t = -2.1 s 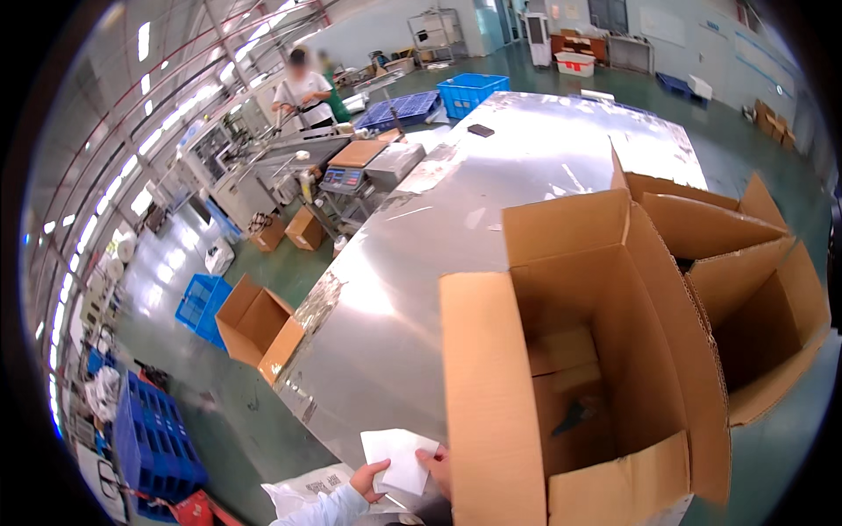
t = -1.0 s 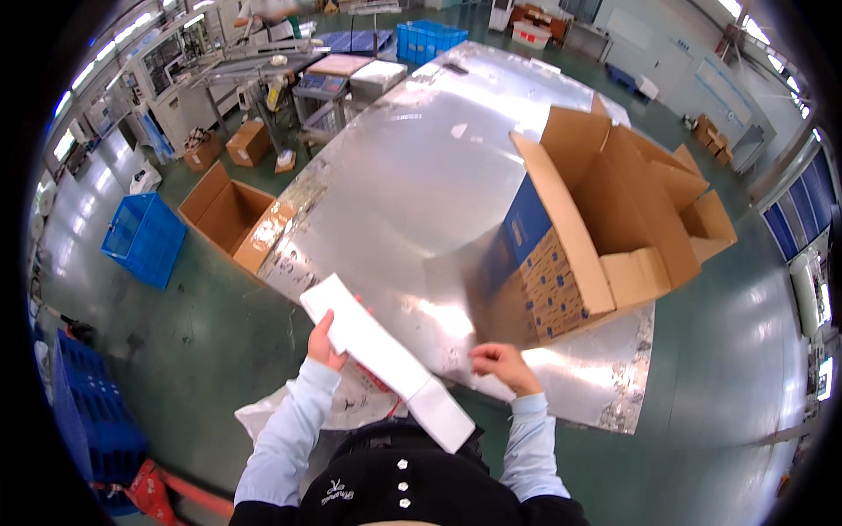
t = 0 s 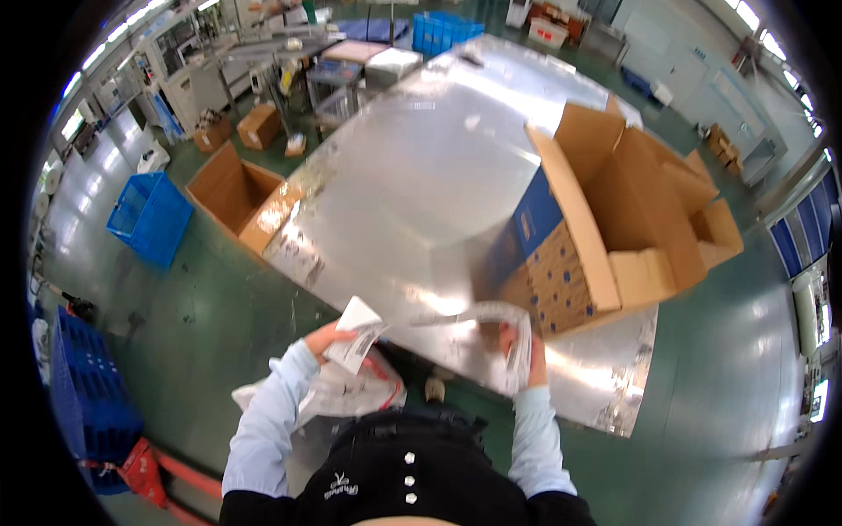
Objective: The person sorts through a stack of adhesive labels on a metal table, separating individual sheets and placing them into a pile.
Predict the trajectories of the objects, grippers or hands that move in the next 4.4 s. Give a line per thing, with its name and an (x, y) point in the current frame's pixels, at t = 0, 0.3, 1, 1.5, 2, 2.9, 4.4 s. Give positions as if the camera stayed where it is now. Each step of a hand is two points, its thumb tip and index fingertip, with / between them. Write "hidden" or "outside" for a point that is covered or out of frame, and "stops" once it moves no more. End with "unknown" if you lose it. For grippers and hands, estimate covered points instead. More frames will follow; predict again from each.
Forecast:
folded stack of white barcode labels: (355, 334) (371, 359) (357, 368) (340, 376) (317, 399) (323, 407) (344, 380)
white barcode label strip: hidden (451, 318) (466, 311) (463, 301) (465, 299) (442, 285) (435, 257)
left hand: (353, 330)/(369, 324) (369, 345)/(384, 353) (355, 346)/(370, 354) (342, 366)/(350, 364) (325, 390)/(335, 392) (322, 398)/(337, 395) (330, 360)/(354, 362)
right hand: (522, 324)/(506, 322) (524, 329)/(508, 330) (412, 334)/(413, 331) (393, 322)/(388, 337) (387, 331)/(394, 335) (364, 317)/(371, 322) (438, 311)/(437, 314)

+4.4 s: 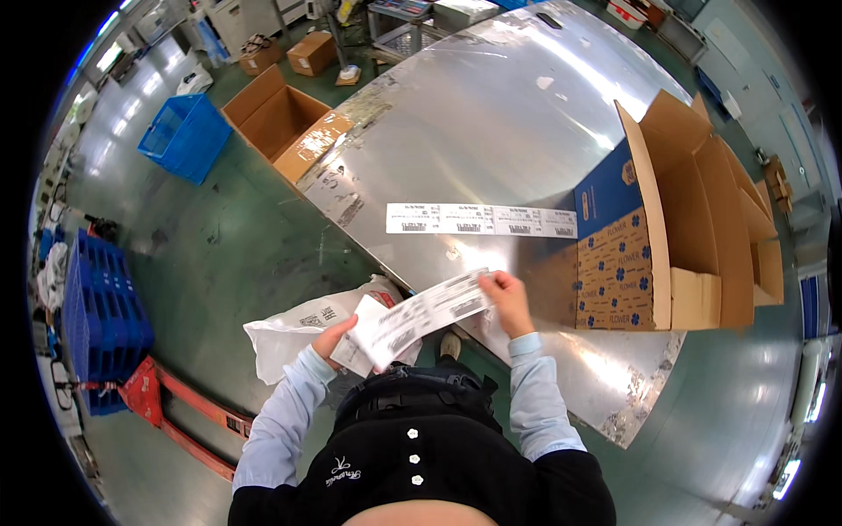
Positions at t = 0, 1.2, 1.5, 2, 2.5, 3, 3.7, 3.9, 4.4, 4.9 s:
folded stack of white barcode labels: (364, 337) (316, 347) (303, 356) (308, 363) (320, 360) (321, 362) (318, 372) (323, 371) (341, 342) (343, 339)
white barcode label strip: (432, 310) (494, 295) (493, 300) (491, 294) (498, 293) (498, 293) (477, 272) stops
white barcode label strip: hidden hidden hidden hidden hidden hidden hidden hidden (419, 324) (462, 331)
left hand: (354, 313)/(378, 318) (319, 328)/(331, 327) (303, 337)/(316, 335) (310, 341)/(324, 343) (320, 338)/(339, 344) (320, 342)/(340, 345) (304, 357)/(327, 354) (302, 361)/(335, 350) (324, 317)/(348, 319) (332, 314)/(347, 322)
right hand: (480, 279)/(477, 282) (391, 280)/(383, 281) (394, 302)/(393, 304) (390, 296)/(389, 297) (395, 285)/(391, 284) (391, 283)/(390, 283) (361, 217)/(371, 200) (337, 277)/(339, 271) (475, 294)/(470, 293) (562, 314)/(567, 317)

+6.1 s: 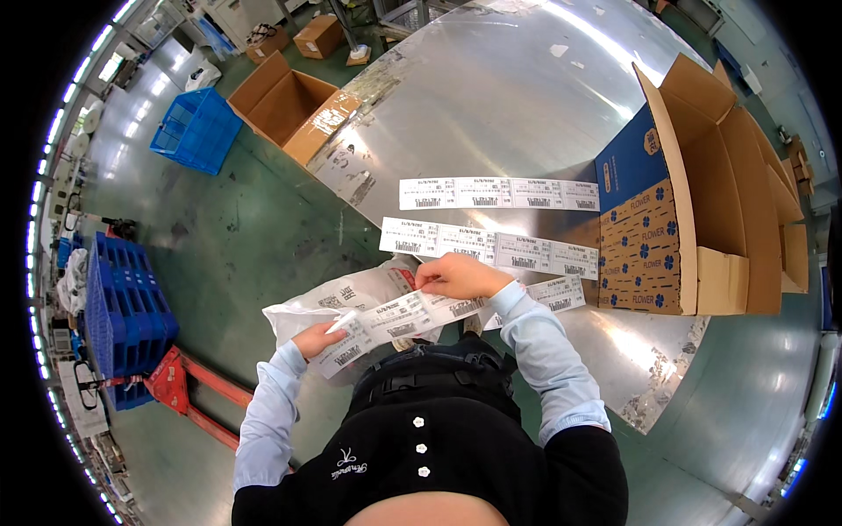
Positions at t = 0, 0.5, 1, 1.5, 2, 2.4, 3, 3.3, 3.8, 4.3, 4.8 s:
folded stack of white barcode labels: (339, 346) (341, 358) (344, 357) (348, 349) (353, 348) (350, 355) (348, 334) (339, 335) (374, 332) (391, 341) (376, 317)
white barcode label strip: (497, 301) (498, 301) (495, 302) (502, 304) (499, 299) (497, 298) (493, 257) (497, 219) (482, 197) (512, 211) (512, 211)
left hand: (344, 332)/(352, 328) (343, 345)/(354, 341) (346, 342)/(359, 335) (341, 336)/(357, 333) (353, 334)/(369, 327) (352, 341)/(368, 335) (340, 322)/(353, 311) (321, 340)/(340, 320) (344, 328)/(387, 322) (374, 316)/(415, 330) (374, 290)/(396, 298)
right hand: (421, 291)/(421, 290) (421, 288)/(423, 290) (419, 271)/(424, 277) (419, 265)/(423, 269) (426, 261)/(431, 268) (426, 271)/(431, 275) (438, 148)/(441, 153) (380, 173)/(389, 167) (481, 250)/(493, 238) (440, 285)/(431, 281) (587, 290)/(586, 287)

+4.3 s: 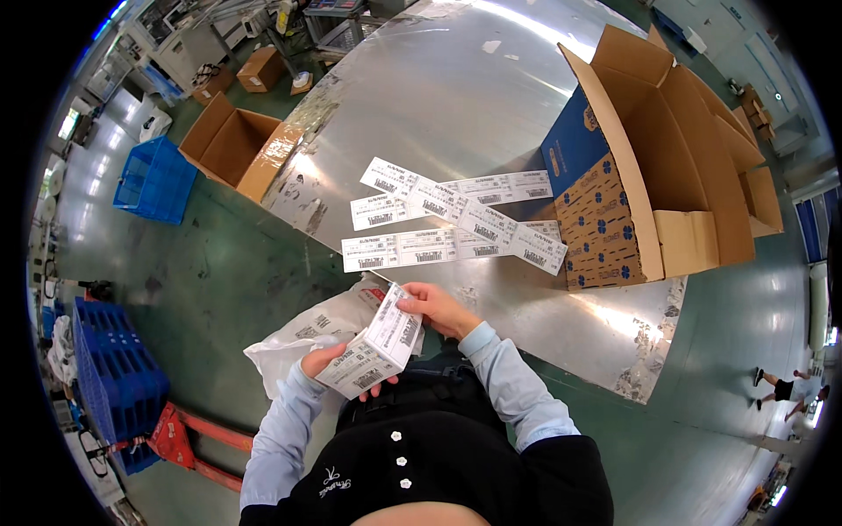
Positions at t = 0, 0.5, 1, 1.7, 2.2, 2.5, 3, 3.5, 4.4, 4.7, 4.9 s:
folded stack of white barcode labels: (364, 360) (349, 340) (333, 334) (303, 353) (311, 368) (315, 374) (329, 357) (330, 379) (342, 346) stops
white barcode label strip: hidden (474, 300) (480, 318) (457, 312) (490, 300) (499, 300) (485, 278) (483, 267) stops
left hand: (342, 338)/(386, 345) (342, 314)/(365, 318) (331, 315)/(342, 313) (303, 328)/(321, 321) (309, 347)/(328, 344) (313, 353)/(333, 347) (310, 356)/(332, 350) (308, 376)/(329, 355) (338, 320)/(359, 326) (336, 321)/(349, 324) (340, 319)/(351, 320)
right hand: (402, 297)/(394, 295) (552, 275)/(552, 273) (563, 298)/(581, 298) (380, 288)/(376, 290) (381, 299)/(387, 303) (380, 294)/(384, 299) (388, 241)/(398, 245) (337, 284)/(345, 291) (561, 289)/(555, 294) (568, 294)/(571, 298) (541, 295)/(550, 284)

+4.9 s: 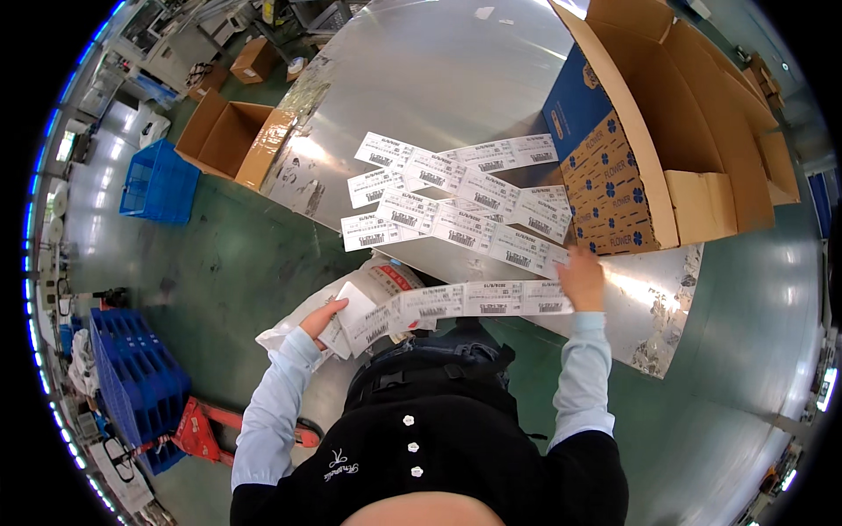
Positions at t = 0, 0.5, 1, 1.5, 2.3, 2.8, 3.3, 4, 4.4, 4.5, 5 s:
folded stack of white barcode labels: (349, 321) (352, 322) (344, 347) (346, 335) (335, 328) (329, 326) (345, 319) (354, 320) (346, 323) stops
white barcode label strip: (467, 299) (487, 294) (497, 268) (453, 200) (467, 195) stops
white barcode label strip: hidden hidden hidden hidden (434, 258) (464, 289) (436, 288) (442, 297) (454, 286) (445, 268) (398, 236)
left hand: (344, 299)/(356, 299) (349, 299)/(364, 298) (343, 334)/(359, 326) (339, 327)/(355, 315) (319, 301)/(350, 309) (318, 300)/(339, 307) (335, 288)/(356, 291) (351, 307)/(362, 302) (340, 314)/(355, 308) stops
right hand: (551, 265)/(561, 253) (381, 305)/(386, 299) (411, 261)/(414, 263) (389, 171)/(396, 152) (519, 230)/(517, 233) (564, 249)/(571, 249) (397, 287)/(393, 266) (355, 324)/(361, 317) (367, 262)/(371, 260) (370, 219)/(373, 215) (369, 351)/(353, 339)

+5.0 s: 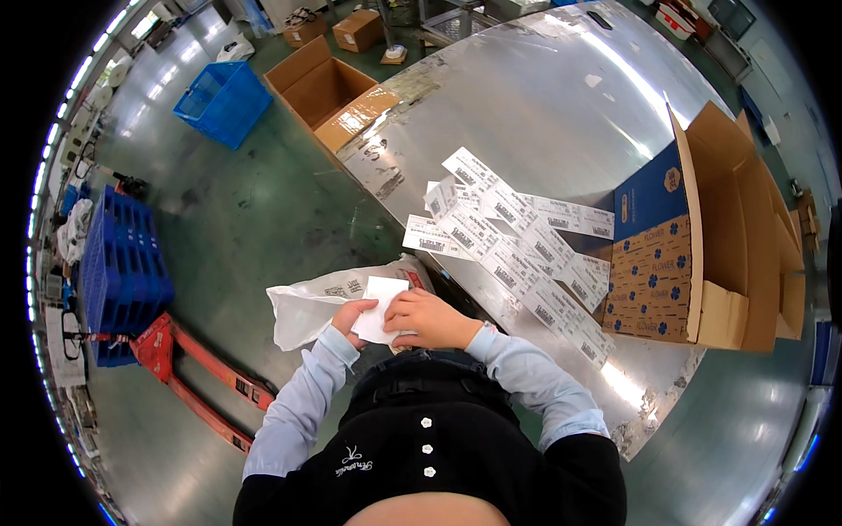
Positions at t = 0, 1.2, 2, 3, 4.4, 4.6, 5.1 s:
folded stack of white barcode labels: (382, 309) (356, 316) (386, 305) (377, 295) (365, 324) (371, 324) (396, 309)
white barcode label strip: hidden (491, 316) (505, 306) (508, 237) (493, 244) stops
left hand: (373, 301)/(387, 297) (359, 295)/(371, 303) (385, 289)/(393, 291) (365, 289)/(383, 284) (364, 300)/(383, 316) (366, 305)/(377, 313) (396, 295)/(406, 297)
right hand: (399, 346)/(389, 329) (603, 308)/(607, 306) (402, 313)/(411, 309) (439, 183)/(456, 163) (594, 273)/(592, 277) (594, 279)/(599, 279) (398, 330)/(402, 316)

